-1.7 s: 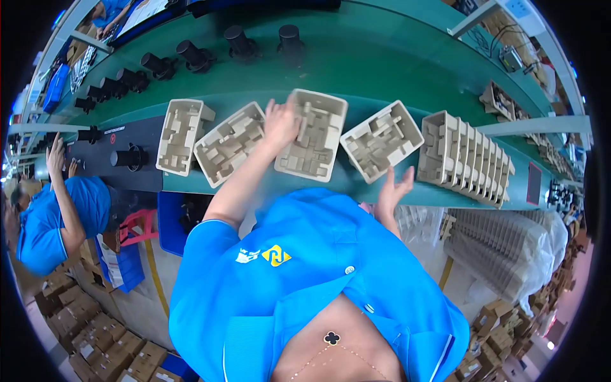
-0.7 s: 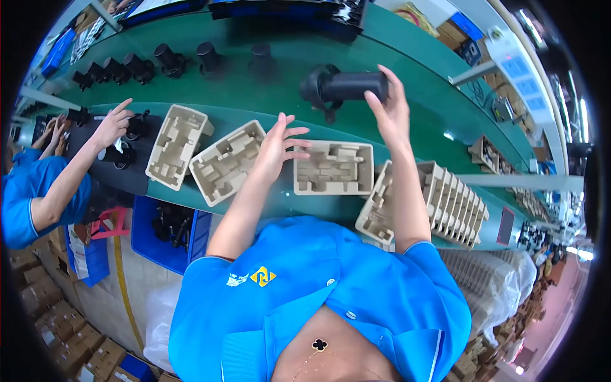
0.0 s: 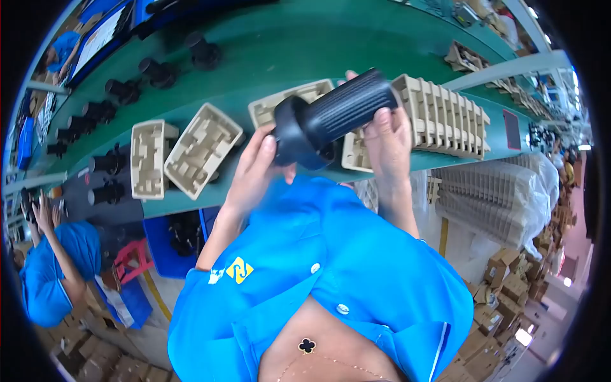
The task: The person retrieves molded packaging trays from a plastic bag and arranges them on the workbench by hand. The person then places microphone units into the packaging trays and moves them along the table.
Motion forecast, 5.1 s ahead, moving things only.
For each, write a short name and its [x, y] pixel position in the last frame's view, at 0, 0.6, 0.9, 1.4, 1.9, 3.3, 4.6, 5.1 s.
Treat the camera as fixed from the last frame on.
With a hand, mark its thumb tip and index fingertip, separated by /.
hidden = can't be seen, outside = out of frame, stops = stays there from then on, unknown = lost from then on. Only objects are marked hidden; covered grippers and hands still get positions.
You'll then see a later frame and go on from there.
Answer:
beige molded packaging tray: [358, 150] [358, 150] [358, 150] [358, 150] [358, 150] [377, 133] [428, 49] [428, 49]
beige molded packaging tray: [203, 150] [203, 150] [203, 150] [203, 150] [203, 150] [203, 150] [201, 148] [219, 139]
black microphone with ring mount: [332, 117] [331, 114] [330, 115] [347, 121] [363, 124] [378, 139] [428, 47] [428, 47]
black microphone with ring mount: [202, 51] [202, 51] [202, 51] [202, 51] [202, 51] [202, 51] [202, 51] [246, 17]
left hand: [269, 136]/[289, 129] [300, 151]/[280, 114] [303, 151]/[277, 108] [299, 146]/[289, 119] [317, 163]/[300, 114] [320, 166]/[313, 155] [237, 118]/[220, 105] [262, 126]/[253, 110]
right hand: [383, 108]/[371, 74] [386, 102]/[374, 86] [382, 102]/[369, 77] [397, 122]/[392, 80] [405, 127]/[401, 81] [396, 135]/[413, 125] [369, 14]/[377, 17] [253, 12]/[268, 9]

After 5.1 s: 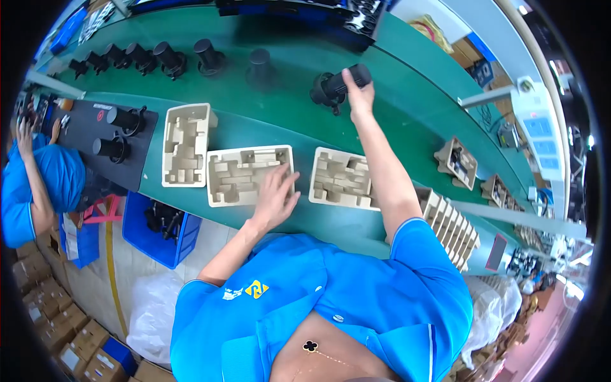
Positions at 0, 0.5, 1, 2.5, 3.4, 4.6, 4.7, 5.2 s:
black microphone with ring mount: [340, 85] [396, 201] [393, 234] [383, 241] [375, 227] [368, 210] [369, 211] [223, 257]
left hand: [296, 192]/[295, 173] [347, 190]/[363, 214] [346, 226]/[358, 239] [345, 232]/[359, 212] [342, 220]/[349, 206] [334, 231]/[336, 195] [335, 230]/[332, 193] [217, 264]/[230, 251]
right hand: [343, 71]/[356, 73] [430, 198]/[423, 179] [430, 233]/[422, 213] [414, 254]/[410, 237] [406, 241]/[402, 226] [396, 224]/[395, 210] [396, 227]/[398, 212] [243, 279]/[230, 266]

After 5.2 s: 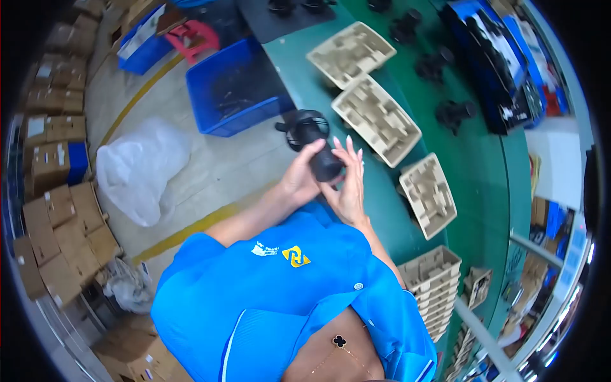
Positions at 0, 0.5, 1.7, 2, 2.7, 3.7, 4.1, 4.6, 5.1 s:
black microphone with ring mount: [314, 145] [233, 22] outside stops
black microphone with ring mount: [454, 114] [454, 114] [454, 114] [437, 197] [432, 235] [435, 244] [437, 243] [443, 240] [454, 247]
left hand: [318, 141]/[333, 144] [237, 34]/[220, 35] [327, 1]/outside [437, 164]/[434, 201] [439, 228]/[426, 239] [420, 243]/[448, 221] [430, 237]/[449, 213] [443, 219]/[453, 205] [435, 241]/[462, 213]
right hand: [321, 176]/[336, 152] [379, 99]/[392, 93] [490, 114]/[504, 107] [485, 245]/[514, 227] [469, 266]/[468, 253] [458, 274]/[462, 259] [454, 274]/[458, 259] [453, 270]/[455, 257] [458, 272]/[467, 250]

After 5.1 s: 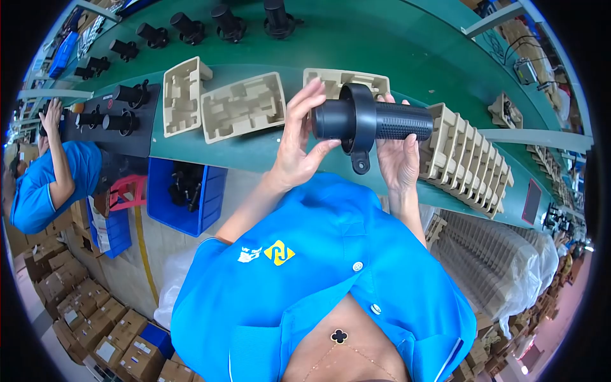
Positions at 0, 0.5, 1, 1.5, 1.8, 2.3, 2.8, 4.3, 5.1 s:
beige molded packaging tray: [347, 88] [347, 88] [346, 97] [455, 72] [470, 77] [489, 93] stops
beige molded packaging tray: [243, 107] [243, 107] [239, 109] [258, 112] [318, 101] [317, 101] [317, 101] [317, 101] [354, 83]
black microphone with ring mount: [370, 121] [344, 94] [342, 99] [456, 67] [473, 76] [491, 92] stops
black microphone with ring mount: [132, 95] [132, 95] [132, 95] [132, 95] [132, 95] [134, 96] [137, 43] [320, 100] [349, 87]
left hand: [342, 142]/[322, 93] [321, 86]/[308, 85] [294, 81]/[282, 65] [294, 97]/[286, 76] [336, 85]/[327, 63] [125, 84]/[104, 88] [121, 50]/[114, 25] [281, 112]/[284, 87] [294, 60]/[284, 46]
right hand: [412, 132]/[405, 99] [370, 82]/[371, 96] [353, 114]/[348, 121] [460, 78]/[454, 78] [484, 79]/[483, 82] [335, 56]/[340, 41] [218, 43]/[218, 27] [351, 95]/[350, 95] [367, 95]/[362, 96]

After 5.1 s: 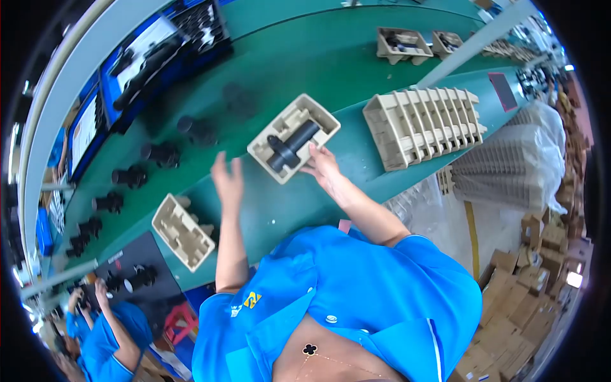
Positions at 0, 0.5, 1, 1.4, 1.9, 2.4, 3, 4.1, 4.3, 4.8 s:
beige molded packaging tray: [294, 138] [360, 46] [367, 57] stops
beige molded packaging tray: [183, 232] [184, 227] [273, 191] [252, 216] stops
black microphone with ring mount: [293, 145] [360, 45] [367, 54] stops
black microphone with ring mount: [239, 98] [239, 98] [239, 98] [250, 103] [286, 225] [284, 220] [283, 222] [269, 227] [270, 227] [262, 237]
left hand: [237, 161]/[221, 153] [208, 222]/[185, 211] [281, 225]/[287, 196] [221, 191]/[229, 181] [242, 234]/[264, 217] [234, 230]/[267, 234] [234, 238]/[246, 207] [250, 235]/[220, 212] [260, 241]/[222, 215] [217, 242]/[216, 215]
right hand: [311, 143]/[308, 144] [370, 52]/[365, 54] [250, 100]/[269, 66] [259, 104]/[263, 80] [334, 229]/[310, 159] [321, 198]/[305, 182] [321, 208]/[308, 168] [312, 222]/[304, 180] [314, 223]/[303, 180] [302, 239]/[292, 186]

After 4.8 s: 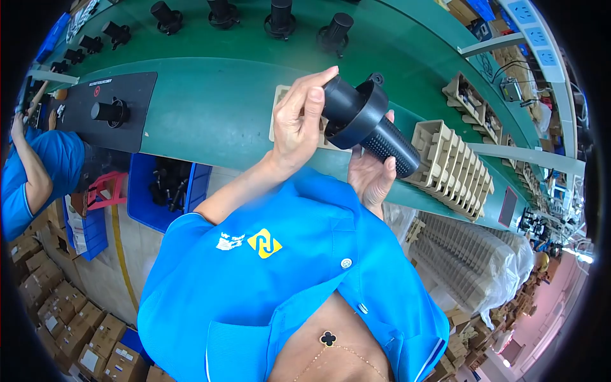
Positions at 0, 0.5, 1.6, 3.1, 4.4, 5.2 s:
black microphone with ring mount: [368, 124] [369, 122] [381, 102] [354, 109] [93, 66] [90, 104]
black microphone with ring mount: [335, 33] [335, 33] [335, 33] [335, 33] [335, 33] [377, 47]
left hand: [318, 91]/[331, 72] [341, 102]/[337, 68] [332, 102]/[328, 87] [322, 113]/[312, 68] [104, 59]/[82, 58] [86, 94]/[72, 107]
right hand: [394, 155]/[387, 116] [397, 151]/[389, 118] [415, 102]/[407, 84] [389, 130]/[407, 111] [277, 66]/[310, 21] [378, 40]/[399, 34]

